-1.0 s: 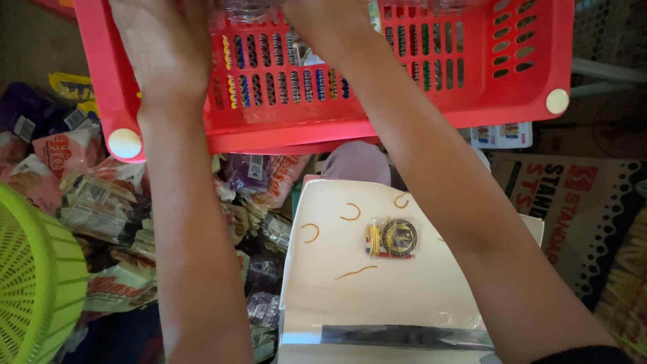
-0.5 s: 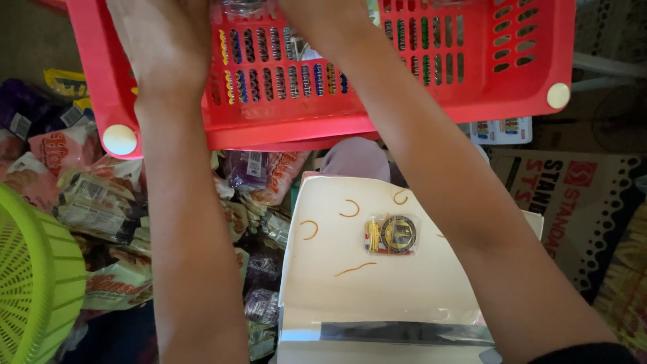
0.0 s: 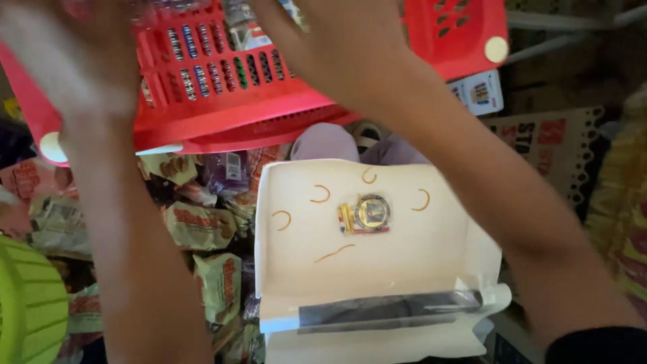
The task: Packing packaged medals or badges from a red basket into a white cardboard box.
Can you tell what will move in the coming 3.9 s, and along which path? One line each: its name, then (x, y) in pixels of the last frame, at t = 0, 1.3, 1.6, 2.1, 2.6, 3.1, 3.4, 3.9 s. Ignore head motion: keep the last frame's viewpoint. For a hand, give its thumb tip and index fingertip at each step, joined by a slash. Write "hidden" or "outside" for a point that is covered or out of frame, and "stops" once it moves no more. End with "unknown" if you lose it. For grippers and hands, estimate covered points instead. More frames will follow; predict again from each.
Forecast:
black and gold medal in clear plastic packet: (365, 214) (413, 262) (418, 268) (414, 268) (405, 260) stops
left hand: (109, 11)/outside (397, 254)/(392, 237) (408, 260)/(405, 249) (397, 253)/(398, 250) (382, 242)/(385, 240) (384, 243)/(388, 240) (389, 246)/(391, 240) (386, 243)/(387, 235)

